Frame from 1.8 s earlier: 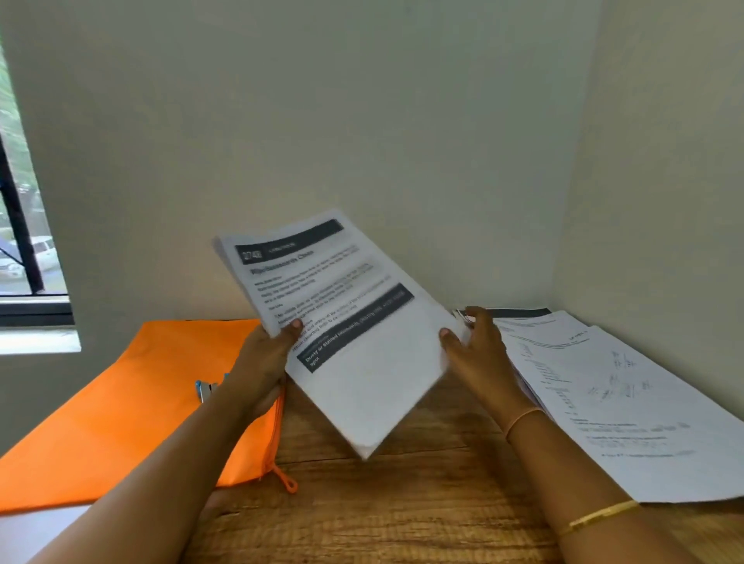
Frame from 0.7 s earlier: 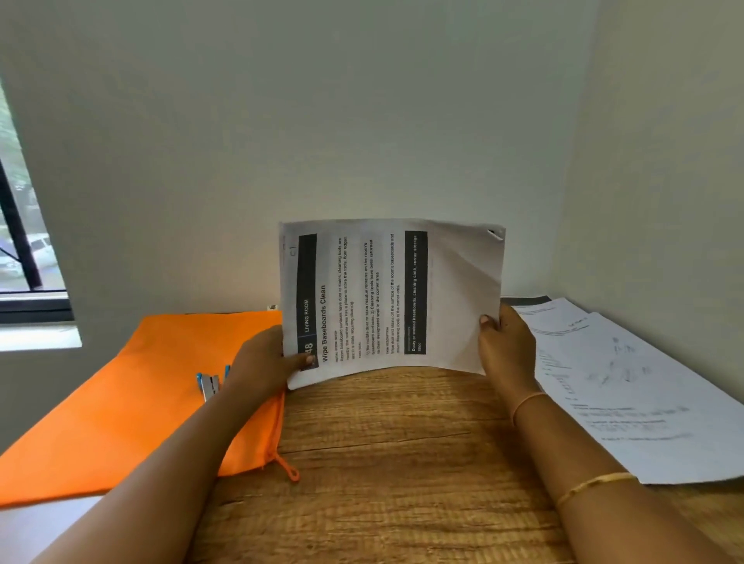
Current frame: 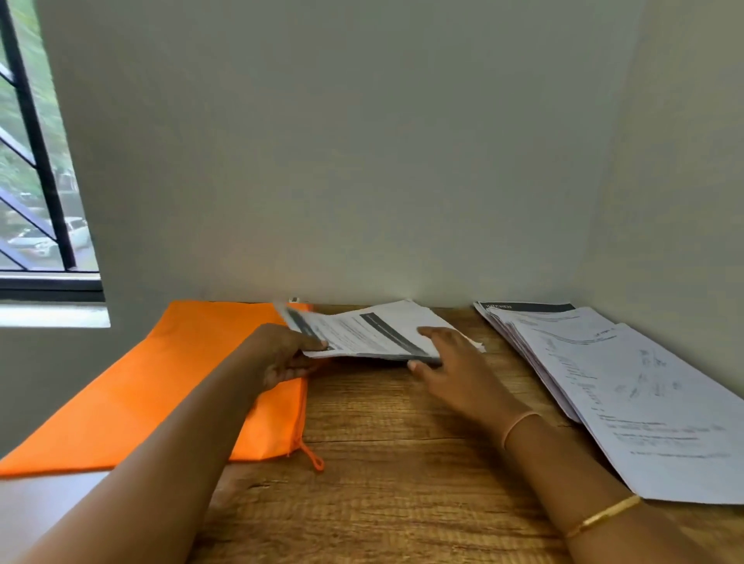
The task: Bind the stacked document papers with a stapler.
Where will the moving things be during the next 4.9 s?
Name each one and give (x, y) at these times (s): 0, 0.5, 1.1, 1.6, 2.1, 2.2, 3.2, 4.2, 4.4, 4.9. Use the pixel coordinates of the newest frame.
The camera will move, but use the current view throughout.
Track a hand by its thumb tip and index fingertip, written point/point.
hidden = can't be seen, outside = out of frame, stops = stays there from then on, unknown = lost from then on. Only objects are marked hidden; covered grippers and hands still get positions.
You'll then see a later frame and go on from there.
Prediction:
printed paper packet with black bands: (378, 330) (401, 329) (419, 326) (418, 326) (415, 326) (415, 326) (417, 328) (397, 332) (397, 333) (379, 327)
left hand: (328, 348)/(321, 342) (361, 337)/(321, 310) (368, 328)/(384, 328) (371, 330)/(385, 336) (375, 328)/(388, 345) (376, 328)/(389, 347) (363, 330)/(357, 338) (351, 361)/(348, 347) (348, 349)/(338, 323) (299, 305)/(310, 297)
right hand: (403, 357)/(411, 321) (371, 356)/(368, 333) (407, 338)/(401, 325) (397, 339)/(395, 328) (392, 343)/(389, 338) (392, 345)/(390, 342) (385, 348)/(379, 340) (370, 372)/(375, 369) (364, 378)/(358, 358) (314, 388)/(329, 400)

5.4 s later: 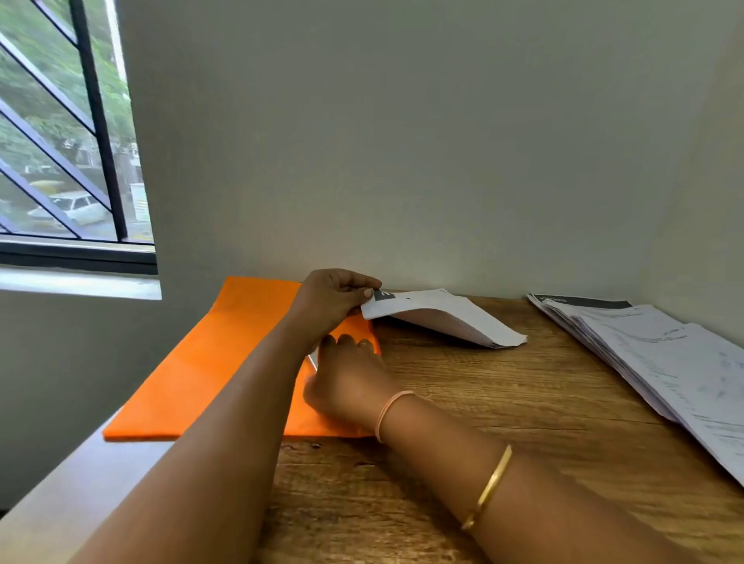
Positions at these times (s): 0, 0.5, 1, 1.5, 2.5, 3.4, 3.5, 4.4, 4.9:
printed paper packet with black bands: (442, 312) (446, 313) (469, 316) (482, 313) (486, 311) (492, 314) (492, 313) (483, 313) (476, 314)
blue and silver stapler: (314, 361) (396, 375) (425, 380) (453, 349) (467, 345) (472, 348) (473, 347) (471, 360) (468, 363)
left hand: (367, 291)/(377, 280) (381, 296)/(389, 288) (405, 304)/(410, 295) (411, 303)/(422, 290) (416, 305)/(421, 293) (437, 314)/(445, 302) (436, 314)/(442, 302) (462, 310)/(439, 332) (451, 316)/(446, 331)
right hand: (309, 369)/(321, 343) (423, 377)/(413, 380) (424, 384)/(422, 363) (436, 355)/(435, 350) (454, 329)/(435, 342) (454, 329)/(448, 342) (454, 329)/(448, 341) (448, 330)/(447, 346) (444, 334)/(444, 349)

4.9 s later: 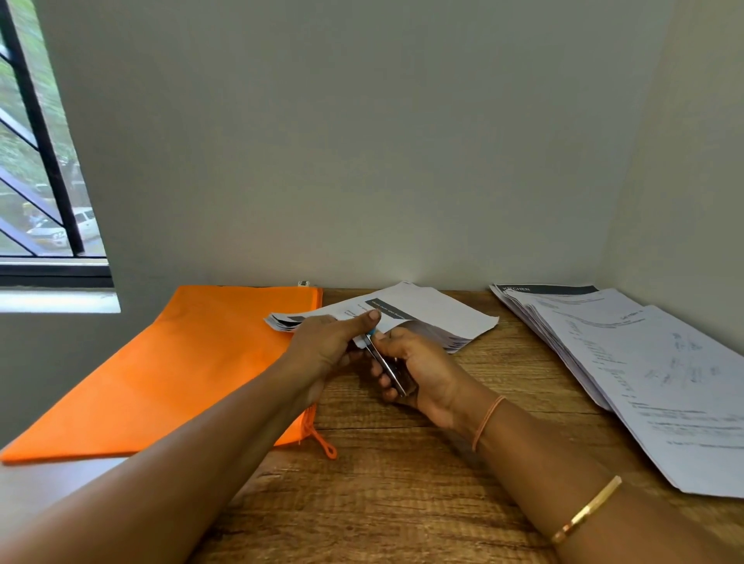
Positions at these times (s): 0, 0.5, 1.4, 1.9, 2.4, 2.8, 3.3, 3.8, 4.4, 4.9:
printed paper packet with black bands: (405, 310) (395, 318) (344, 287) (346, 296) (352, 401) (399, 335) (379, 337) (387, 336) (420, 357) (420, 357)
blue and silver stapler: (387, 363) (372, 376) (479, 355) hidden hidden hidden (518, 363) (502, 360) (484, 355) (530, 379)
bunch of white worksheets: (668, 393) (668, 393) (668, 393) (668, 393) (668, 393) (668, 393) (668, 393) (668, 393) (668, 393) (713, 393)
left hand: (378, 315)/(375, 330) (348, 331)/(349, 328) (241, 273)/(240, 275) (208, 278)/(206, 279) (245, 289)/(255, 301) (344, 339)/(328, 316) (352, 354)/(331, 335) (374, 386)/(338, 344) (364, 383)/(349, 346) (474, 362)/(474, 340)
right hand: (372, 333)/(368, 349) (363, 381)/(367, 376) (481, 356)/(490, 352) (478, 274)/(458, 278) (443, 375)/(425, 366) (476, 334)/(467, 333) (429, 332)/(432, 316) (447, 333)/(449, 332) (481, 364)/(478, 339) (577, 368)/(592, 345)

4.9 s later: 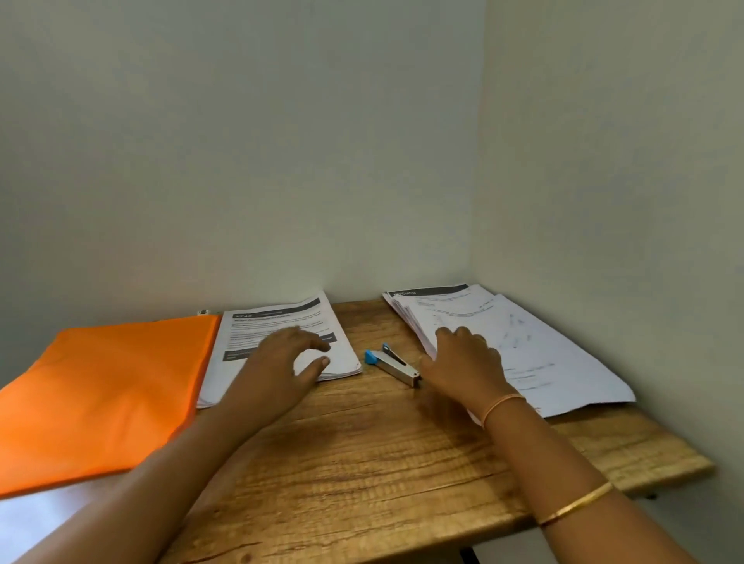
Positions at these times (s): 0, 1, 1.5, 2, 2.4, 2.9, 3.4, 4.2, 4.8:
blue and silver stapler: (393, 365) (393, 365) (393, 365) (374, 358) (394, 314) (410, 340) (441, 349) stops
bunch of white worksheets: (532, 355) (518, 344) (356, 261) (227, 270) (262, 275) (270, 276) (286, 270) (290, 269) (212, 276)
left hand: (337, 357)/(340, 340) (478, 373)/(466, 355) (316, 300)/(304, 282) (190, 325)/(181, 307) (215, 323)/(209, 301) (222, 323)/(216, 302) (227, 323)/(222, 300) (237, 324)/(233, 303) (210, 307)/(230, 302)
right hand: (423, 351)/(438, 331) (521, 361)/(512, 353) (500, 348)/(492, 329) (369, 369)/(366, 343) (400, 325)/(402, 297) (405, 321)/(413, 297) (344, 296)/(347, 292) (359, 291)/(351, 294) (369, 292)/(361, 286)

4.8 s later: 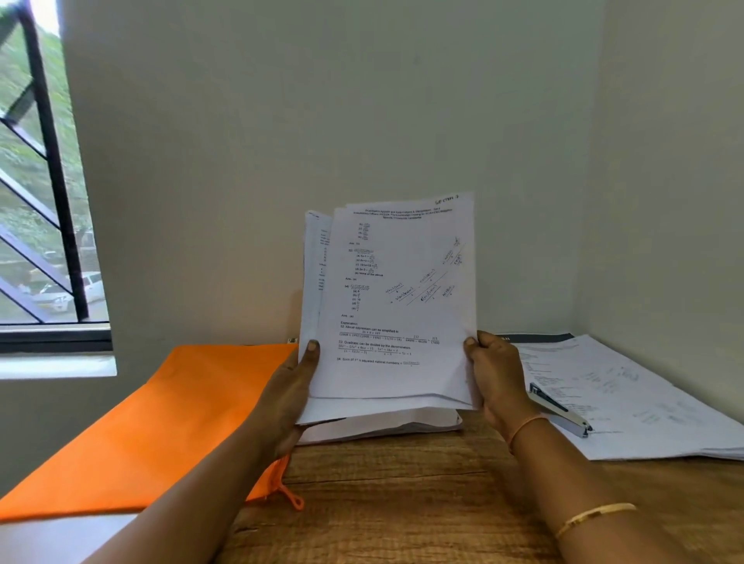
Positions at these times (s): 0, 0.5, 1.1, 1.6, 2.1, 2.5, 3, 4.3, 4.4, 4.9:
bunch of white worksheets: (316, 308) (318, 307) (244, 292) (303, 315) (333, 317) (340, 319) (282, 316) (255, 316) (258, 317) (305, 321)
worksheet with diagonal handwriting: (398, 300) (426, 312) (406, 398) (344, 450) stops
worksheet with printed questions: hidden hidden hidden hidden hidden hidden (360, 307) (422, 396) (420, 395) (425, 407)
left hand: (314, 340)/(330, 335) (279, 335)/(293, 332) (199, 326)/(203, 326) (250, 342)/(260, 346) (275, 345)/(287, 348) (279, 345)/(289, 342) (272, 346)/(283, 347) (203, 344)/(207, 346) (205, 344)/(210, 346) (244, 341)/(251, 342)
right hand: (472, 336)/(461, 328) (497, 360)/(485, 353) (473, 383)/(476, 386) (448, 335)/(452, 349) (401, 359)/(405, 360) (413, 351)/(408, 357) (435, 345)/(432, 375) (499, 391)/(500, 377) (496, 393)/(497, 378) (489, 395)/(501, 376)

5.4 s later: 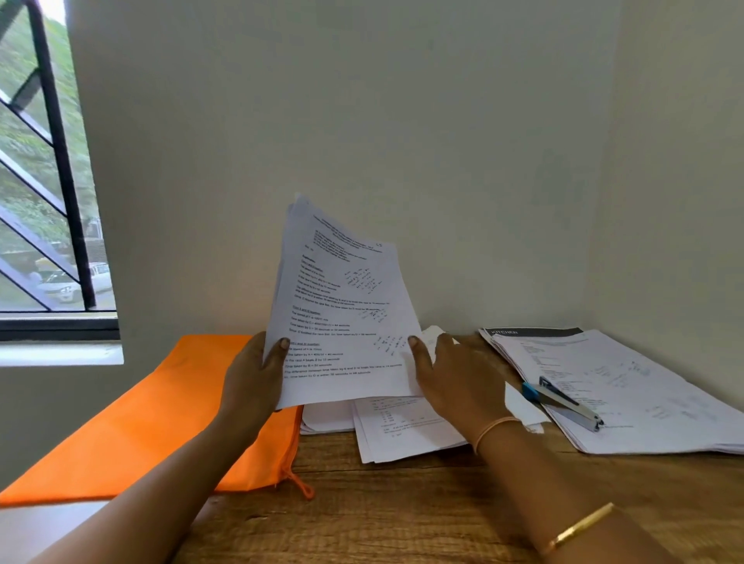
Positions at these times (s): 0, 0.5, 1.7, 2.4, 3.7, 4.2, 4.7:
bunch of white worksheets: (343, 312) (352, 319) (288, 314) (270, 308) (357, 312) (362, 315) (363, 314)
worksheet with handwritten calculations: hidden hidden (376, 314) (419, 354) (418, 442) stops
left hand: (283, 334)/(289, 332) (294, 338)/(297, 343) (306, 346)/(292, 340) (238, 337)/(226, 337) (308, 346)/(298, 333) (313, 344)/(300, 335) (282, 335)/(293, 343)
right hand: (415, 332)/(437, 344) (423, 351)/(425, 363) (448, 340)/(440, 364) (497, 361)/(491, 369) (410, 347)/(422, 344) (416, 355)/(413, 352) (425, 346)/(418, 354)

